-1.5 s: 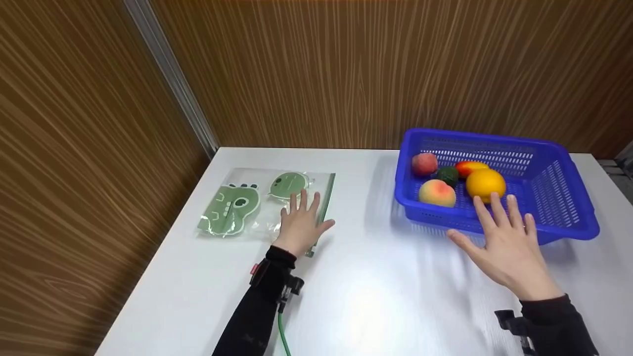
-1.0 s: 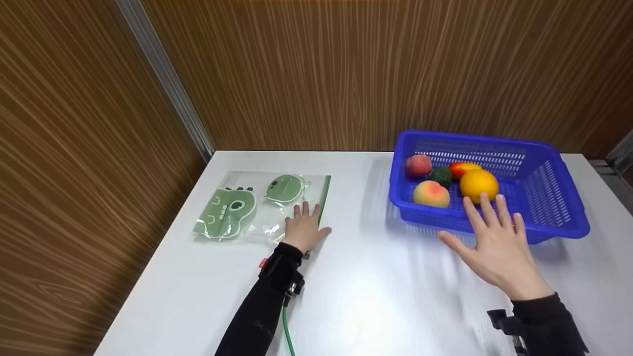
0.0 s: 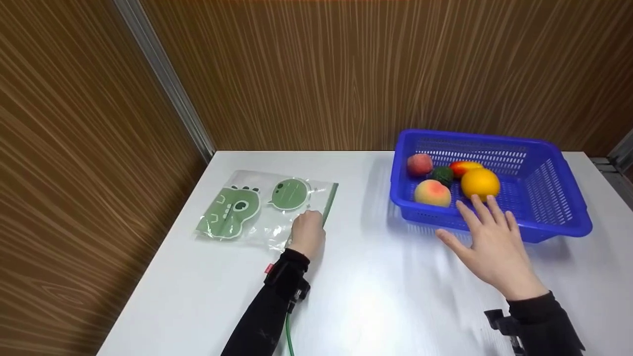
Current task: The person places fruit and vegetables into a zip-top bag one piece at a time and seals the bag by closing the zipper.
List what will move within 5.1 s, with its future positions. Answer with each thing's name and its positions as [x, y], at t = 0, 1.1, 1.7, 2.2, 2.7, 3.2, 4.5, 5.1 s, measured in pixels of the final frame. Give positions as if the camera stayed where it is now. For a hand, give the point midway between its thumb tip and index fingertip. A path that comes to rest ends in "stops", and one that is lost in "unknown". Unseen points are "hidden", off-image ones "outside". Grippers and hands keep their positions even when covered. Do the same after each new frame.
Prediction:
clear zip-top bag with green dinosaur print: [266, 210] [286, 210] [291, 213] [291, 213] [290, 214] [290, 211] stops
left hand: [323, 224] [335, 222] [339, 229] [338, 229] [339, 227] [325, 216] [318, 208] [318, 208]
right hand: [453, 215] [355, 209] [353, 215] [351, 217] [352, 217] [355, 215] [356, 221] [366, 207]

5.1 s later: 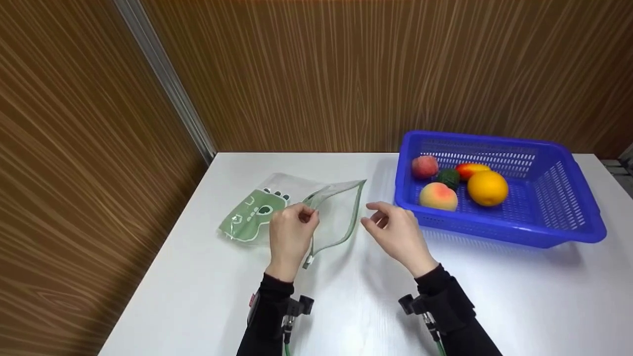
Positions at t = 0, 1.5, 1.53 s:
right hand: [370, 211] [437, 187] [437, 187]

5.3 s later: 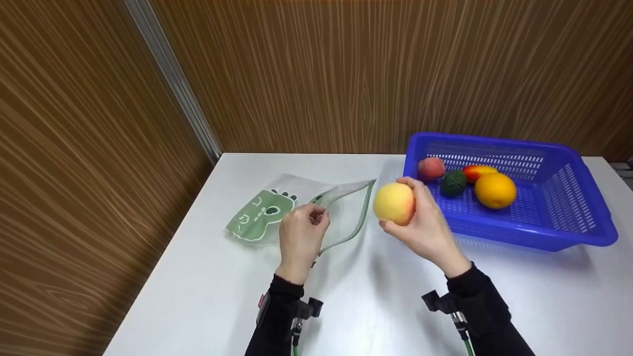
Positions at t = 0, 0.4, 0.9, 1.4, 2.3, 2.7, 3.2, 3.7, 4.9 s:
yellow peach with red blush: [395, 204] [384, 210] [368, 214] [355, 217] [336, 216] [336, 217] stops
right hand: [396, 200] [384, 207] [369, 209] [357, 215] [331, 221] [331, 225] [332, 225] [339, 220] [370, 228]

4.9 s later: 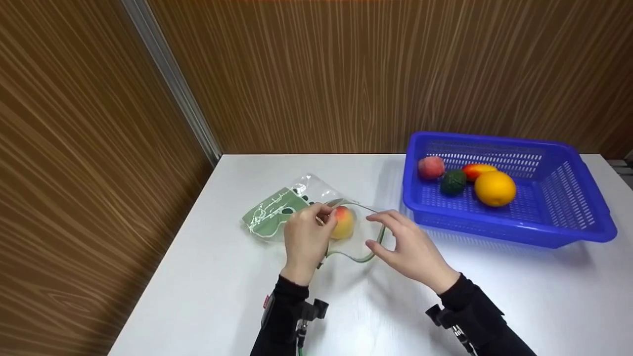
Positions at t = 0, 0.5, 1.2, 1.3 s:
right hand: [373, 228] [413, 221] [471, 192] [480, 183]

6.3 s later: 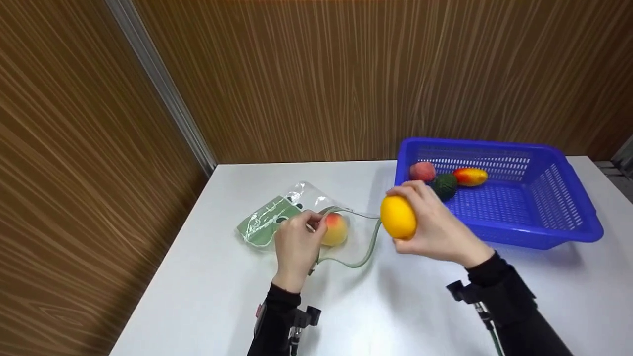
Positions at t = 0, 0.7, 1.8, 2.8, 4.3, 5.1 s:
orange: [400, 217] [376, 229] [352, 242] [336, 230] stops
right hand: [398, 216] [372, 228] [348, 237] [333, 235] [333, 229] [357, 236]

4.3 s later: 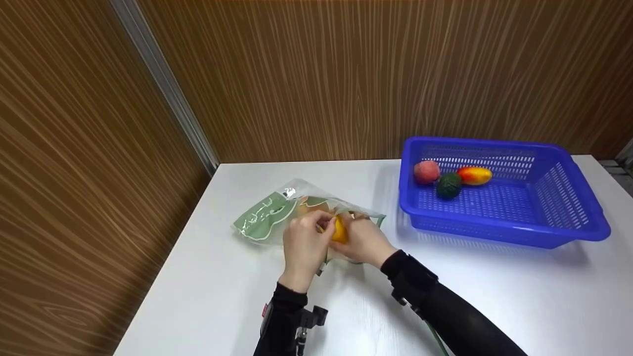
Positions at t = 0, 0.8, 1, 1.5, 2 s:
right hand: [338, 228] [363, 235] [369, 233] [372, 231] [398, 212]

